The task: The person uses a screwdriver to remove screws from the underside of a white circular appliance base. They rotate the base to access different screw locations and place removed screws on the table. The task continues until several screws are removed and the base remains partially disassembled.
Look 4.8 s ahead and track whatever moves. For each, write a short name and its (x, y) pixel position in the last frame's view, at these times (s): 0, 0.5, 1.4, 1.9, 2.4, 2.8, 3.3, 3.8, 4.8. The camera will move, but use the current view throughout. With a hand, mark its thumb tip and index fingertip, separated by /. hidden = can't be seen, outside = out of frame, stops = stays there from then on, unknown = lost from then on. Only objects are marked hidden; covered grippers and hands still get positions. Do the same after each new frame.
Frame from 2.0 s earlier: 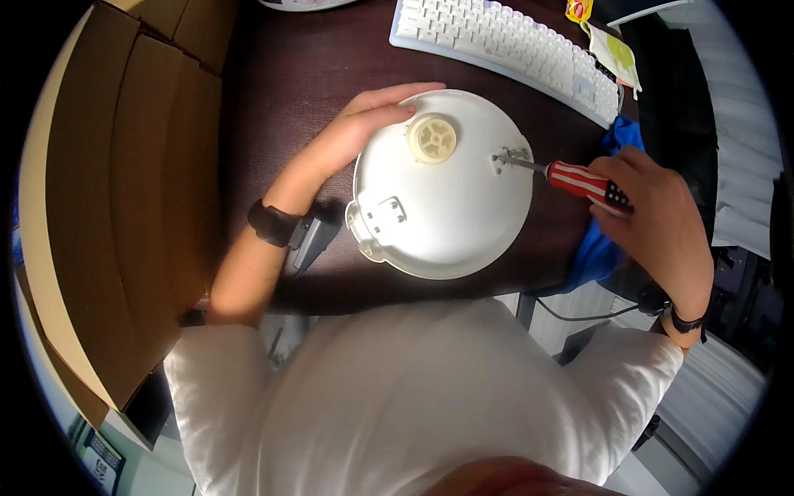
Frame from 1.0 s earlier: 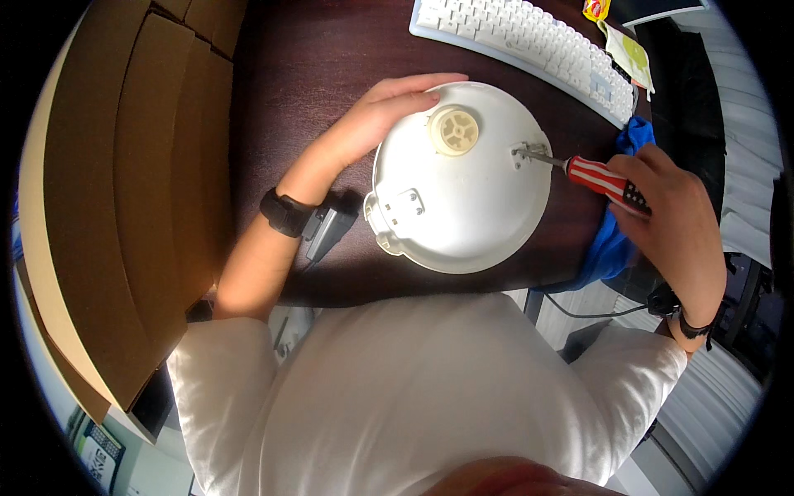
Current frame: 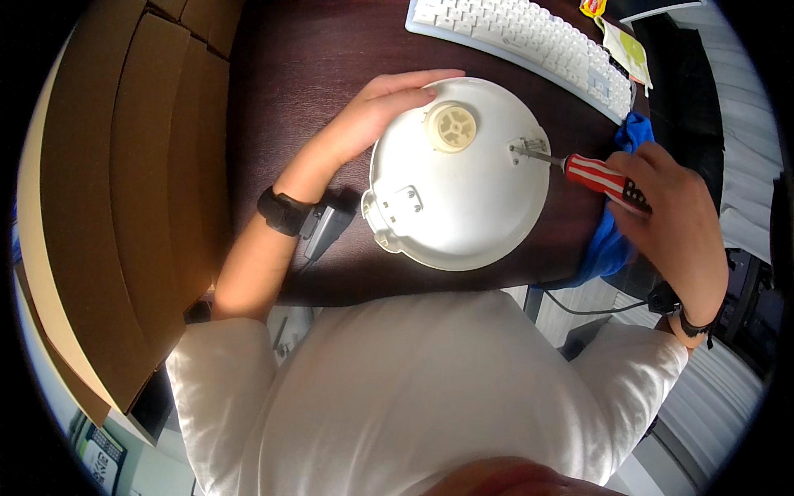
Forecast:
white circular appliance base: (459, 174) (462, 174) (460, 176) (457, 175) (459, 175) (460, 170) (462, 114) (492, 87) (407, 33)
screwdriver with American flag handle: (592, 174) (591, 175) (580, 173) (586, 162) (595, 171) (580, 182) (532, 117) (533, 108) (518, 111)
left hand: (437, 98)/(459, 80) (439, 98)/(464, 80) (437, 97)/(461, 78) (435, 96)/(459, 78) (433, 95)/(454, 79) (449, 102)/(465, 85) (466, 98)/(467, 25) (494, 85)/(507, 15) (363, 92)/(352, 64)
right hand: (622, 206)/(619, 168) (623, 206)/(620, 167) (609, 206)/(604, 170) (616, 165)/(637, 159) (615, 195)/(633, 149) (599, 201)/(613, 186) (549, 148)/(544, 136) (544, 138)/(530, 125) (518, 152)/(519, 129)

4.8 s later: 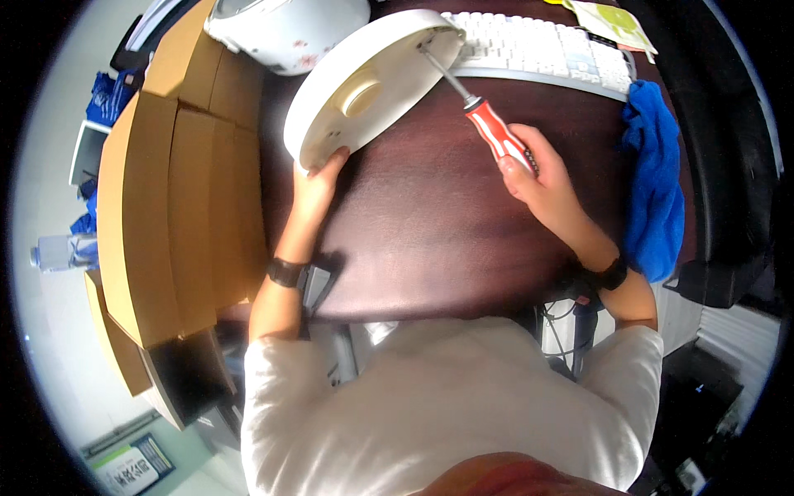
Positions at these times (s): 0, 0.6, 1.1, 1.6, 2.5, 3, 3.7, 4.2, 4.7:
white circular appliance base: (370, 89) (366, 96) (369, 99) (375, 101) (351, 102) (373, 97) (385, 96) (382, 93) (378, 93)
screwdriver with American flag handle: (486, 122) (487, 131) (494, 123) (493, 128) (488, 120) (501, 124) (509, 122) (505, 116) (504, 106)
left hand: (346, 151)/(334, 129) (342, 155)/(334, 138) (343, 155)/(338, 141) (342, 157)/(337, 146) (334, 159)/(330, 151) (350, 170)/(338, 146) (350, 182)/(345, 155) stops
right hand: (499, 164)/(500, 142) (516, 147)/(495, 152) (507, 157)/(518, 132) (508, 159)/(510, 147) (499, 149)/(508, 130) (535, 145)/(510, 161) (543, 146)/(515, 141) (538, 143)/(518, 130) (552, 126)/(530, 123)

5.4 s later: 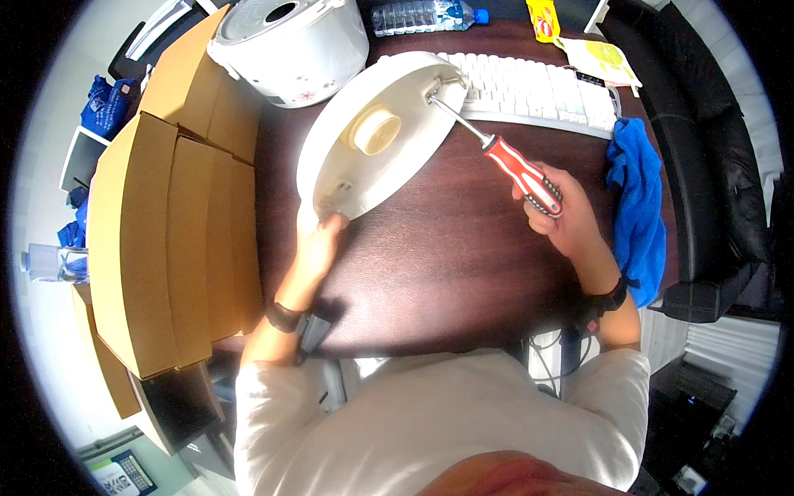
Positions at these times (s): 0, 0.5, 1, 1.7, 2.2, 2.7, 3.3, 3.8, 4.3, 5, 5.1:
screwdriver with American flag handle: (502, 155) (503, 150) (498, 150) (496, 143) (496, 149) (507, 143) (517, 122) (501, 125) (508, 138) (504, 146) (501, 145)
right hand: (545, 167)/(518, 163) (539, 176)/(527, 159) (523, 186)/(528, 157) (531, 179)/(529, 161) (538, 163)/(516, 160) (542, 174)/(537, 156) (555, 132)/(546, 130) (544, 134)/(527, 134) (538, 158)/(528, 134) (533, 145)/(518, 167) (526, 153)/(513, 168)

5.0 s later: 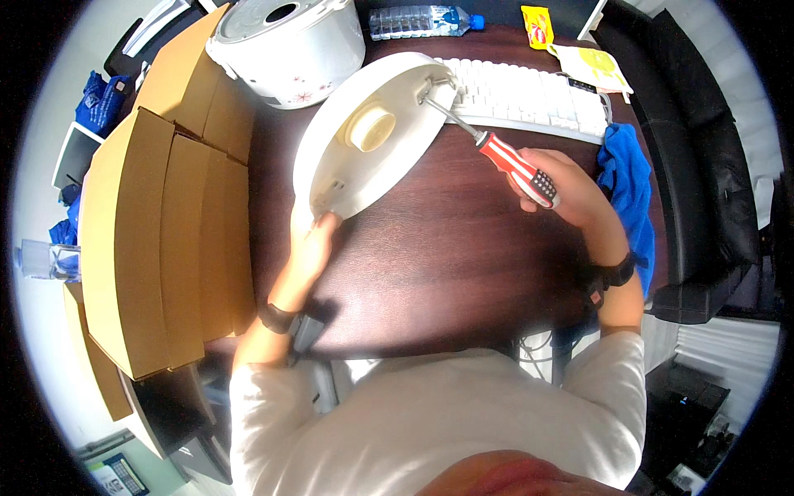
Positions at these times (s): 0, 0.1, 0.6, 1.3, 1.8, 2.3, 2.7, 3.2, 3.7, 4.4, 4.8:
screwdriver with American flag handle: (496, 150) (494, 150) (494, 152) (492, 152) (496, 154) (509, 169) (520, 166) (538, 186) (512, 159) (508, 160) (518, 149)
right hand: (525, 149)/(510, 172) (518, 157)/(505, 172) (513, 167)/(503, 167) (506, 177)/(502, 171) (506, 180)/(504, 154) (527, 186)/(526, 169) (536, 183)/(542, 167) (551, 199)/(559, 190) (521, 170)/(529, 169) (517, 171)/(523, 167) (524, 162)/(533, 161)

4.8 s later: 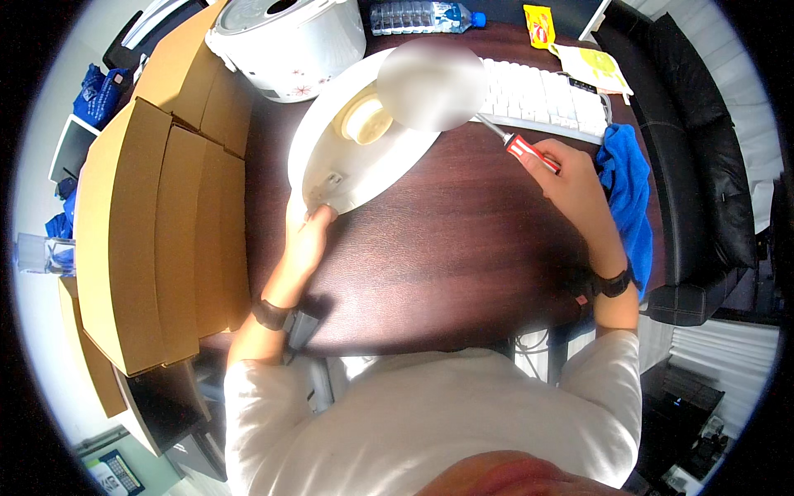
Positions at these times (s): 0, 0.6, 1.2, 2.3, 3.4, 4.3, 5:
white circular appliance base: (368, 130) (371, 129) (375, 129) (368, 127) (360, 132) (363, 138) (322, 125)
screwdriver with American flag handle: (517, 146) (500, 166) (492, 156) (490, 142) (494, 144) (493, 149) (505, 133)
left hand: (327, 212)/(326, 178) (327, 210)/(323, 173) (339, 214)/(335, 178) (338, 213)/(330, 175) (316, 205)/(320, 184) (314, 209)/(318, 187) (287, 199)/(283, 169)
right hand: (524, 159)/(532, 159) (514, 178)/(519, 172) (509, 173)/(509, 157) (520, 176)/(512, 149) (528, 175)/(518, 149) (528, 179)/(517, 153) (534, 145)/(525, 134)

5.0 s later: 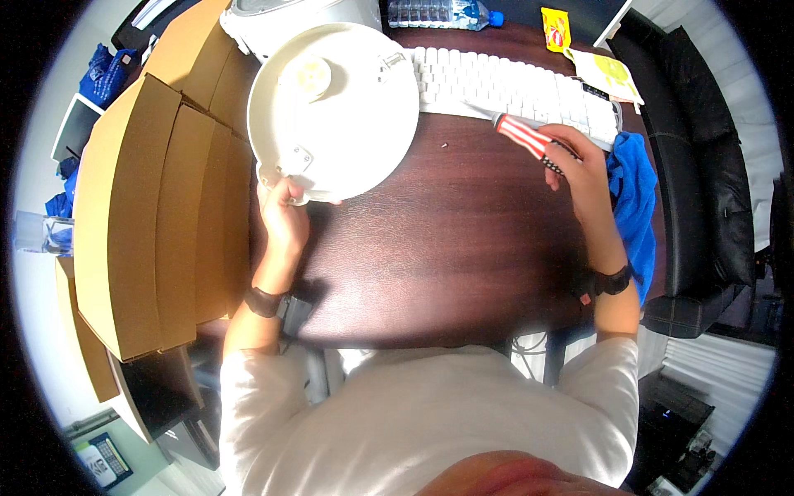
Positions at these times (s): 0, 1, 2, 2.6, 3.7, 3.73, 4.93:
white circular appliance base: (334, 113) (346, 118) (347, 118) (351, 119) (354, 120) (353, 121) (391, 158)
screwdriver with American flag handle: (519, 133) (507, 171) (472, 204) (440, 229) (447, 226) (447, 226) (538, 171)
small metal screw: (444, 145) (454, 187) hidden (444, 203) (544, 223) stops
left hand: (294, 186)/(292, 155) (298, 188)/(300, 165) (302, 187)/(297, 152) (302, 189)/(299, 153) (305, 187)/(302, 152) (305, 188)/(301, 152) (316, 210)/(329, 188)
right hand: (547, 146)/(538, 135) (533, 183)/(521, 162) (502, 212)/(495, 197) (468, 227)/(474, 213) (547, 213)/(558, 207) (538, 211)/(550, 203) (563, 190)/(566, 171)

